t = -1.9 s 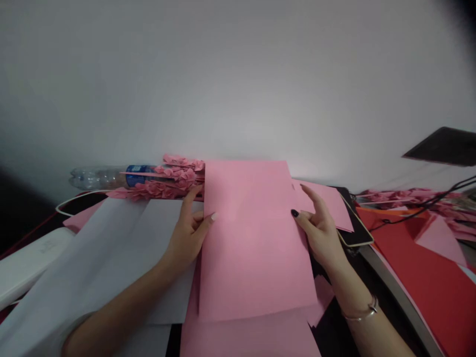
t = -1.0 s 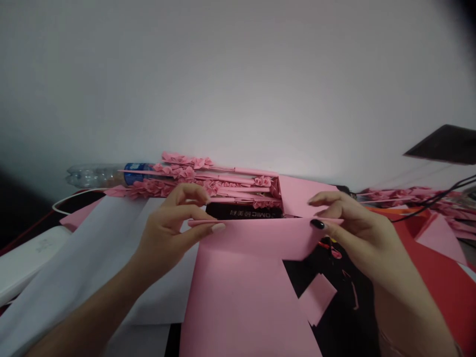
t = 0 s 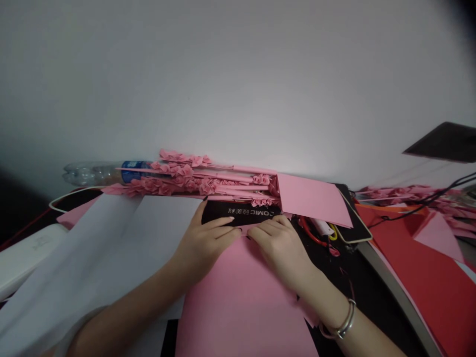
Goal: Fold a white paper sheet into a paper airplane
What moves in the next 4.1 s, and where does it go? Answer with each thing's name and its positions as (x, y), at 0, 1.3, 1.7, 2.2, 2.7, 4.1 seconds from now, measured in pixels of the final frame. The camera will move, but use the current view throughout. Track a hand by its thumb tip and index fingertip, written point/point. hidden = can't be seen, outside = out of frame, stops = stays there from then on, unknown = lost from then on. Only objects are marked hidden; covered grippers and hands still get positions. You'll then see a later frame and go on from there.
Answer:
creased pink paper sheet: (242, 270) (248, 261) (268, 252) (315, 219) (317, 216) (345, 200)
flat pink paper sheet: (245, 339) (245, 339) (245, 339) (245, 339) (250, 292) (266, 296)
left hand: (230, 234)/(242, 234) (234, 230)/(244, 234) (224, 222)/(233, 225) (218, 219)/(222, 217) (224, 245)/(222, 232) (214, 218)/(211, 226)
right hand: (255, 233)/(254, 243) (281, 234)/(272, 231) (306, 225)/(300, 222) (354, 215)/(361, 208) (358, 213)/(363, 207) (392, 213)/(403, 204)

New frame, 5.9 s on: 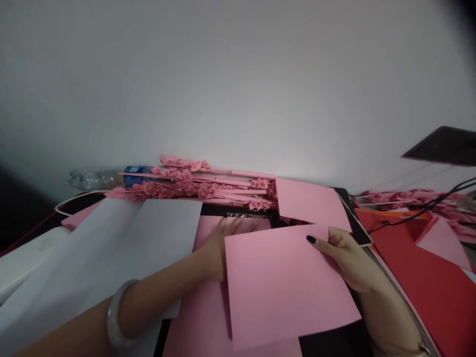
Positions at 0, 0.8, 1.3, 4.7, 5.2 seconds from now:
creased pink paper sheet: (286, 283) (279, 277) (280, 277) (261, 255) (257, 260)
flat pink paper sheet: (207, 307) (203, 295) (203, 296) (182, 275) (182, 275)
left hand: (250, 272)/(262, 231) (253, 245)/(261, 220) (253, 241)/(262, 219) (197, 204)/(217, 171) (213, 226)/(230, 206)
right hand: (310, 239)/(302, 234) (306, 239)/(301, 235) (307, 237)/(304, 237) (289, 232)/(285, 225) (283, 230)/(281, 228)

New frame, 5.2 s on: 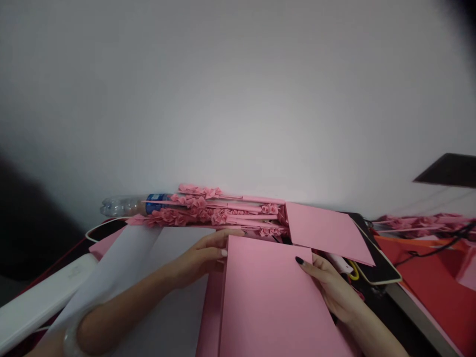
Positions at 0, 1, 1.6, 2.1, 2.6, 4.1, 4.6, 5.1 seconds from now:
creased pink paper sheet: (274, 296) (265, 264) (265, 265) (262, 265) (269, 285) (258, 289) (252, 292) (274, 276)
left hand: (229, 256)/(243, 235) (228, 246)/(224, 261) (227, 248)/(224, 226) (235, 253)/(233, 237) (227, 245)/(208, 253) (233, 254)/(239, 261) (239, 260)/(245, 268) (230, 245)/(234, 249)

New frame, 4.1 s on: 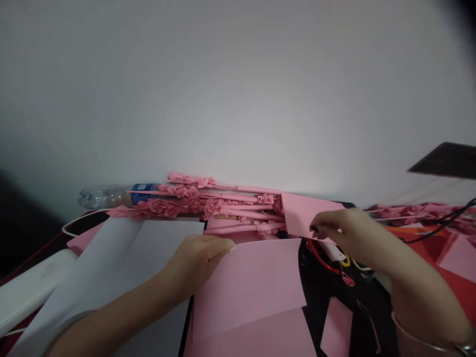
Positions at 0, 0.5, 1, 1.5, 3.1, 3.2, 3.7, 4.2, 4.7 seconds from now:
creased pink paper sheet: (254, 283) (247, 285) (271, 268) (294, 286) (264, 298) (256, 301) (250, 305) (243, 307) (242, 308)
left hand: (228, 247)/(233, 254) (234, 253)/(240, 260) (224, 238)/(228, 241) (227, 229)/(237, 214) (234, 251)/(228, 262) (236, 260)/(233, 264) (210, 244)/(210, 243) (226, 263)/(233, 258) (227, 262)/(236, 247)
right hand: (319, 225)/(312, 236) (269, 252)/(266, 266) unknown

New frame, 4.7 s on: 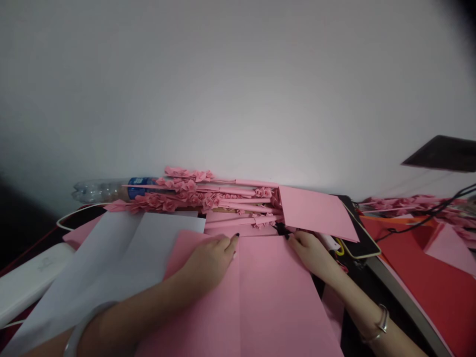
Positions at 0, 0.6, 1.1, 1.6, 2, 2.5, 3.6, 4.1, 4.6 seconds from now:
right hand: (289, 235)/(294, 248) (290, 253)/(290, 260) (290, 257)/(289, 262) (289, 255)/(291, 263) (290, 247)/(293, 257) (291, 258)/(293, 264) (292, 265)/(297, 273) (292, 268)/(298, 278) (294, 264)/(303, 279)

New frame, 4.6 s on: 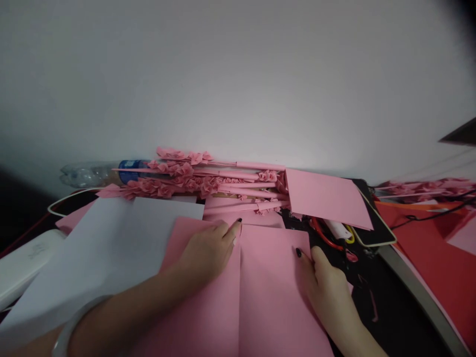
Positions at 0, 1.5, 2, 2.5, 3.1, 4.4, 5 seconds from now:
creased pink paper sheet: (240, 290) (259, 273) (248, 304) (251, 296) (249, 293) (253, 286) (252, 288)
left hand: (230, 240)/(239, 222) outside/(241, 286) (206, 209)/(212, 202) (233, 248)/(242, 234) (229, 247)/(243, 225) (232, 257)/(245, 234) (235, 256)/(245, 233)
right hand: (300, 253)/(309, 268) (338, 295)/(311, 288) (324, 246)/(332, 259) (302, 257)/(312, 270) (303, 235)/(304, 245) (309, 241)/(317, 259) (317, 263)/(324, 280)

